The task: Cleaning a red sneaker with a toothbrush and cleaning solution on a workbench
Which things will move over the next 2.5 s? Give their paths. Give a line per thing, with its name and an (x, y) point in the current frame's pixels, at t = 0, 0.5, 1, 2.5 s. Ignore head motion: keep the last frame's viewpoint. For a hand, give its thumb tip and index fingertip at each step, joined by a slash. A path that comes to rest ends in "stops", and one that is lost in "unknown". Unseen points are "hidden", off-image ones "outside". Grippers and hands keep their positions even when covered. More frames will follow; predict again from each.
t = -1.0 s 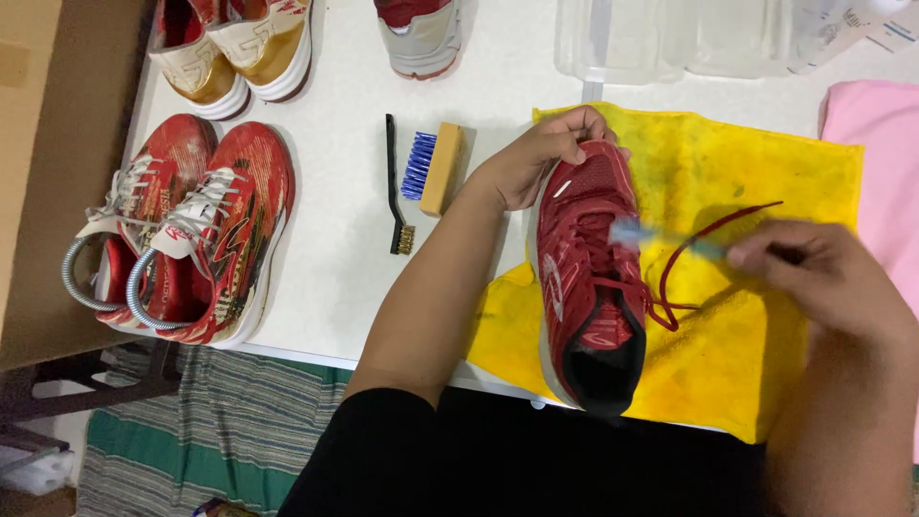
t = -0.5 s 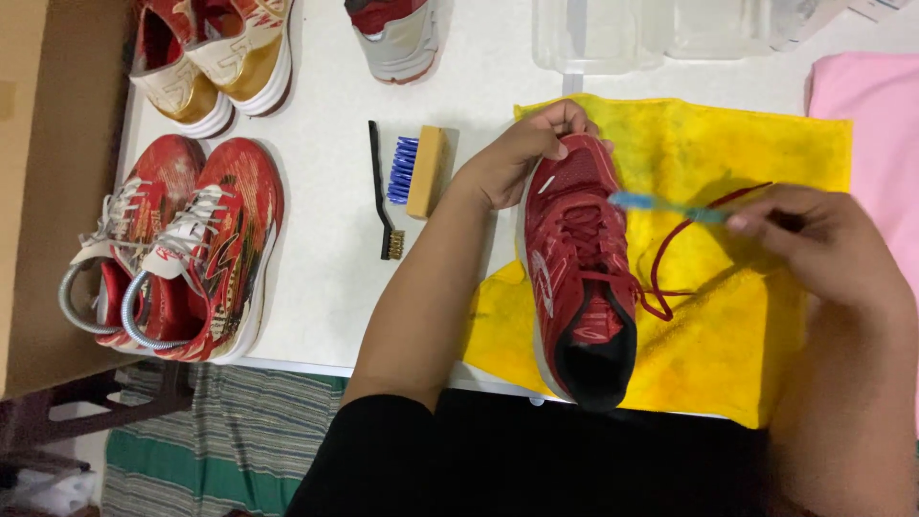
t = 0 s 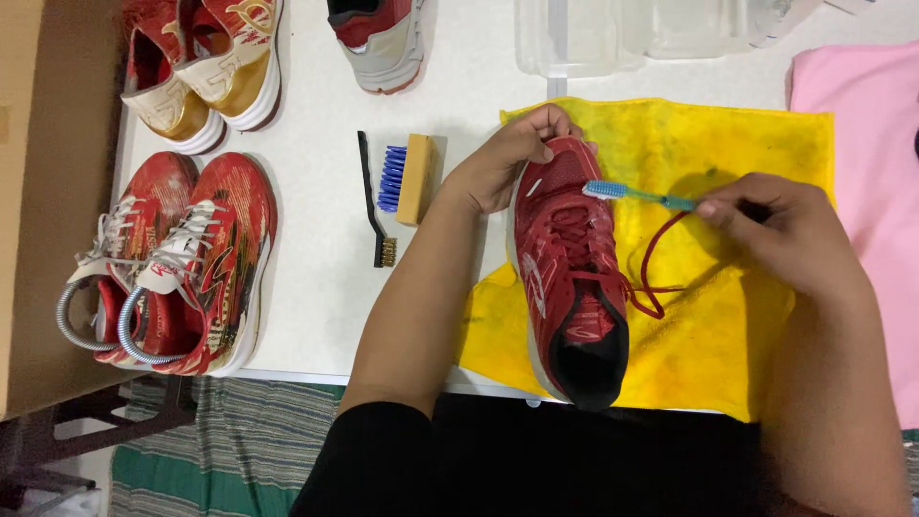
blue toothbrush: (666, 201) (657, 200) (660, 187) (643, 170)
left hand: (551, 163)/(559, 139) (563, 157)/(566, 139) (566, 159)/(568, 140) (554, 135)/(570, 136)
right hand: (703, 217)/(702, 218) (693, 212)/(692, 206) (707, 199)/(704, 195) (677, 179)/(678, 179)

